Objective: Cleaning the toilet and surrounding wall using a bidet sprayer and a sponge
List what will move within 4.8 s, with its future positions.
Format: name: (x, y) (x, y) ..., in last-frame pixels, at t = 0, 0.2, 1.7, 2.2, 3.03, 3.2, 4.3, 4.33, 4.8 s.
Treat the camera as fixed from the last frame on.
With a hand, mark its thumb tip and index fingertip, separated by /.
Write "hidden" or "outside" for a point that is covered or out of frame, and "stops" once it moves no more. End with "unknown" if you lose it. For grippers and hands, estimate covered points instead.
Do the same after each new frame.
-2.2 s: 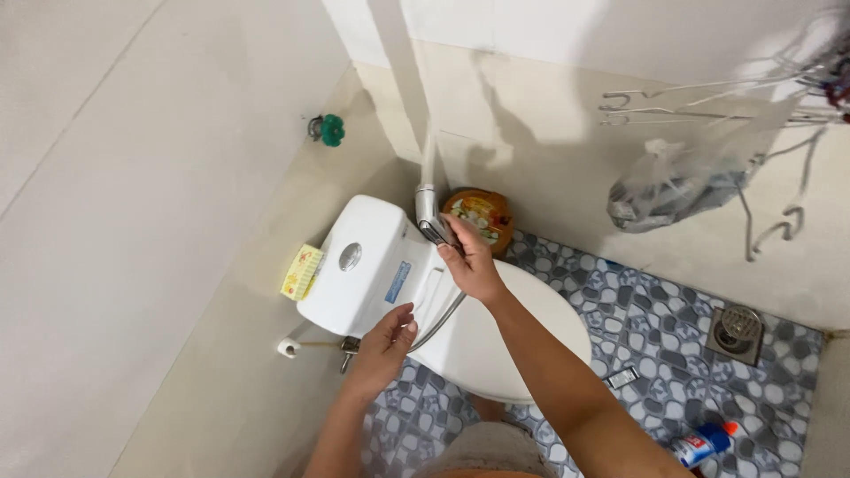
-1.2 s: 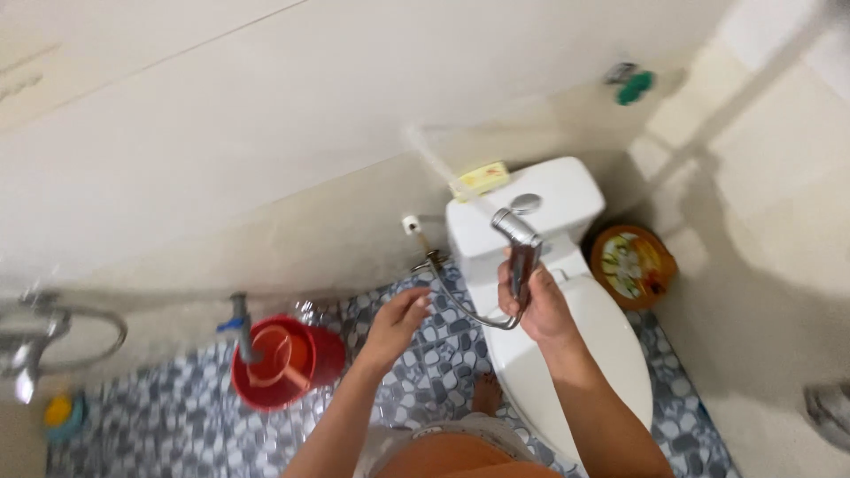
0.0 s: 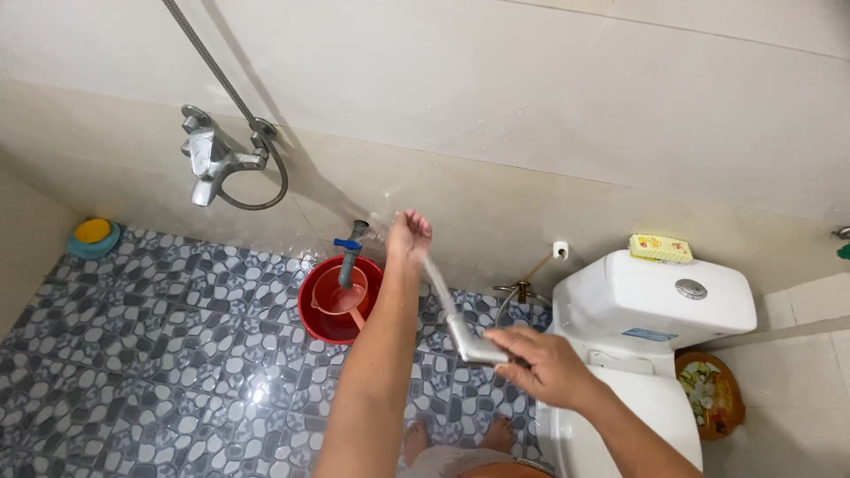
chrome bidet sprayer: (474, 347) (489, 296) (574, 203) (525, 262) (489, 298) (498, 276) (489, 277) (489, 285) (521, 357)
left hand: (396, 211)/(410, 215) (407, 197)/(420, 198) (414, 278)/(415, 283) (440, 285)/(439, 290) (446, 284)/(447, 287) (442, 285)/(444, 287) (417, 301)/(424, 303) (419, 302)/(426, 304) (448, 330)/(456, 332)
right hand: (497, 361)/(483, 332) (508, 319)/(505, 285) (568, 229)/(588, 208) (531, 287)/(540, 257) (504, 317)/(500, 289) (510, 299)/(512, 270) (499, 302)/(503, 274) (499, 311)/(501, 282) (530, 380)/(530, 355)

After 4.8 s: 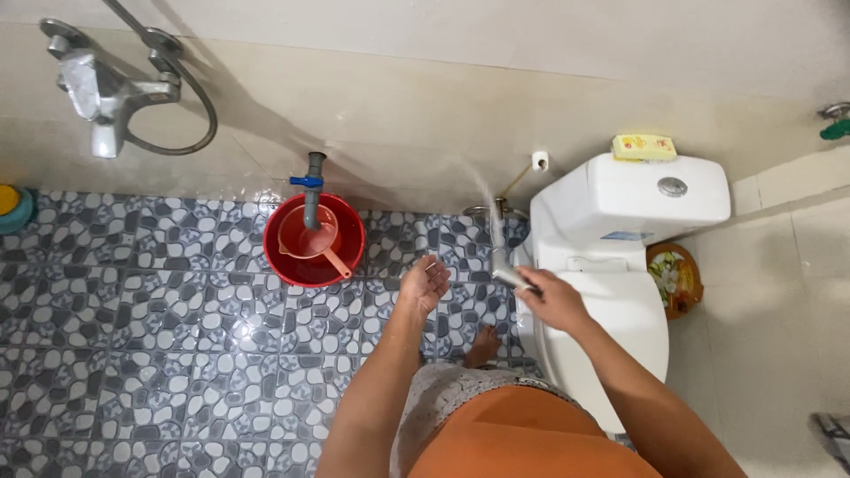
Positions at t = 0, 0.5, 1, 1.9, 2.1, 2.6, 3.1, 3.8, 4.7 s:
chrome bidet sprayer: (507, 274) (531, 290) (518, 238) (655, 172) (745, 190) (772, 223) (627, 203) (664, 166) (755, 5)
yellow sponge: (643, 147) (643, 147) (643, 147) (643, 147) (643, 147) (643, 147) (608, 165) (581, 169) outside
left hand: (427, 256)/(435, 258) (445, 271)/(452, 275) (508, 264)/(514, 254) (647, 201)/(641, 204) (727, 213)/(722, 181) (762, 237)/(750, 212) (638, 217)/(608, 209) (687, 182)/(643, 165) (759, 40)/(726, 7)
right hand: (518, 295)/(515, 270) (533, 306)/(537, 289) (525, 260)/(536, 237) (723, 210)/(710, 195) (786, 181)/(772, 173) (783, 136)/(778, 136) (602, 173)/(610, 172) (577, 175)/(602, 165) outside

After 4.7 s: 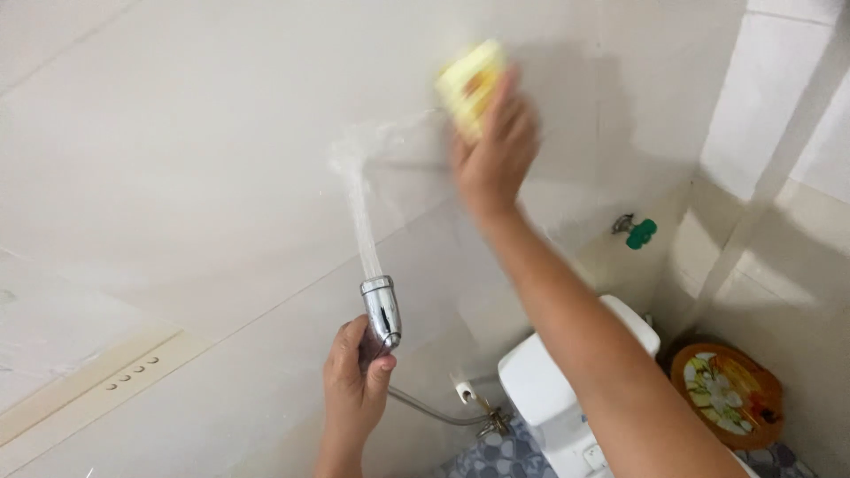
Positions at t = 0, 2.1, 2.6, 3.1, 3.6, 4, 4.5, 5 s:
chrome bidet sprayer: (381, 319) (540, 343) (552, 348) (578, 261) (448, 301) (288, 407) (254, 447) (266, 467)
yellow sponge: (473, 88) (536, 266) (566, 221) (601, 137) (578, 110) (474, 181) (298, 297) (226, 390)
left hand: (387, 358)/(373, 320) (526, 368)/(523, 336) (536, 371)/(533, 334) (565, 293)/(557, 250) (452, 342)/(434, 306) (310, 428)/(288, 418) (273, 470)/(257, 454) outside/(266, 468)
right hand: (454, 126)/(496, 88) (524, 275)/(563, 267) (550, 234)/(597, 222) (590, 165)/(632, 131) (554, 142)/(611, 103) (461, 218)/(487, 171) (320, 308)/(282, 298) (231, 390)/(197, 396)

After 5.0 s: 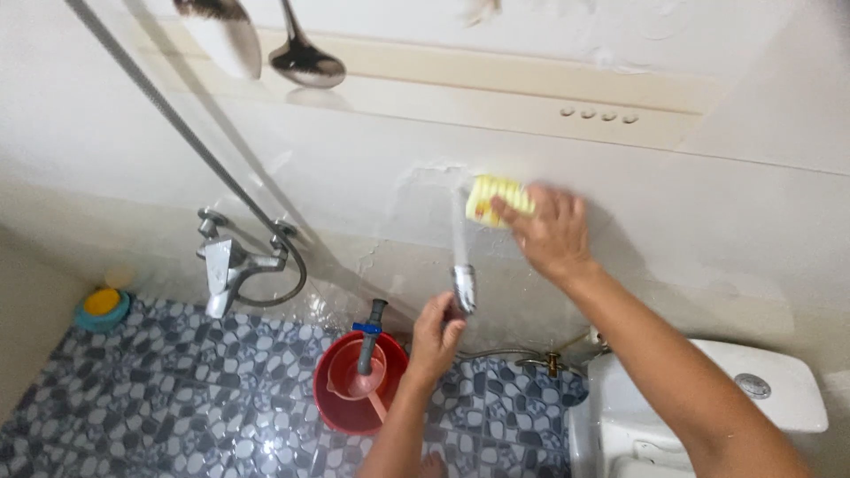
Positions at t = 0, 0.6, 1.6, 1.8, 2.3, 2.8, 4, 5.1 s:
chrome bidet sprayer: (462, 291) (420, 271) (456, 336) (457, 334) (434, 343) (472, 359) (571, 373) (565, 394)
yellow sponge: (499, 202) (424, 129) (437, 254) (461, 220) (529, 272) (515, 262) (538, 296) (587, 333)
left hand: (466, 321)/(453, 290) (417, 303)/(423, 275) (445, 366)/(452, 335) (443, 363)/(454, 349) (426, 367)/(433, 351) (465, 384)/(464, 383) (558, 398)/(551, 367) (560, 411)/(553, 389)
right hand: (513, 206)/(500, 190) (451, 129)/(407, 119) (462, 257)/(433, 244) (479, 236)/(456, 231) (543, 289)/(521, 268) (541, 267)/(537, 257) (519, 304)/(558, 289) (579, 329)/(595, 329)

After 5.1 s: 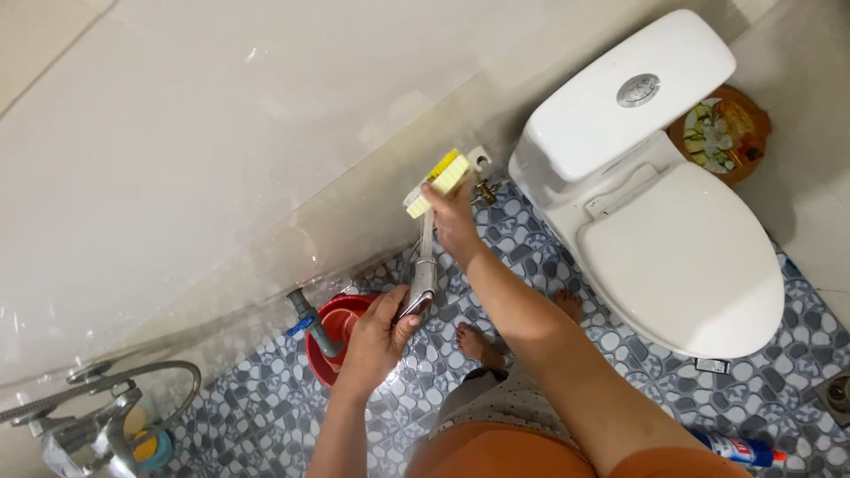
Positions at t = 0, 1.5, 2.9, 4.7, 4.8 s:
chrome bidet sprayer: (420, 289) (473, 231) (536, 202) (656, 190) (643, 191)
yellow sponge: (440, 182) (494, 125) (535, 122) (558, 141) (602, 102)
left hand: (415, 319)/(412, 290) (466, 256)/(460, 234) (537, 232)/(523, 209) (644, 221)/(636, 186) (637, 221)/(627, 188)
right hand: (423, 190)/(448, 167) (486, 124)/(520, 114) (538, 138)/(539, 106) (559, 164)/(573, 129) (596, 127)/(610, 101)

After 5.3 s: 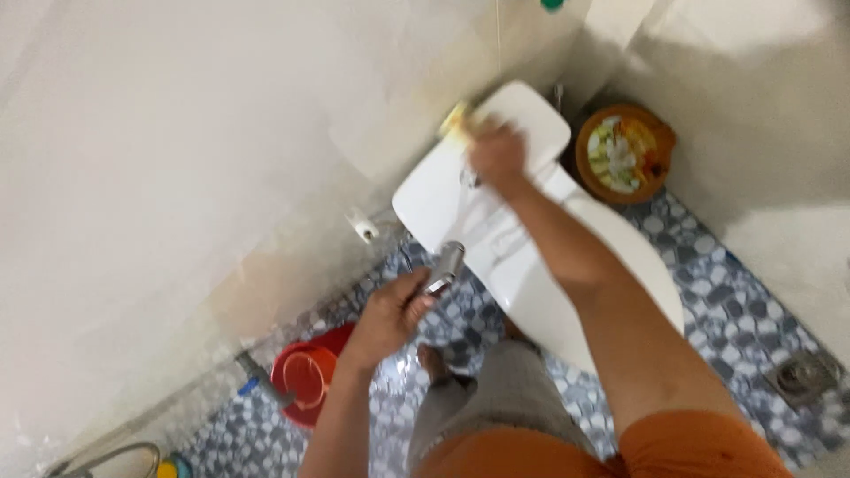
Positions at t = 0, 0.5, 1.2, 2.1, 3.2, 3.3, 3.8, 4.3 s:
chrome bidet sprayer: (445, 270) (492, 312) (489, 328) (501, 351) (438, 320) (441, 317) (471, 313) (490, 256)
yellow sponge: (460, 126) (498, 213) (545, 213) (519, 252) (473, 241) (489, 226) (497, 234) (563, 268)
left hand: (440, 302)/(438, 276) (483, 337)/(480, 308) (481, 345)/(474, 325) (498, 363)/(489, 342) (434, 341)/(427, 321) (437, 340)/(429, 319) (464, 335)/(461, 310) (486, 285)/(478, 259)
right hand: (465, 158)/(467, 134) (496, 226)/(514, 212) (532, 226)/(548, 220) (526, 266)/(514, 257) (467, 261)/(483, 240) (478, 253)/(492, 231) (490, 257)/(512, 230) (549, 281)/(581, 268)

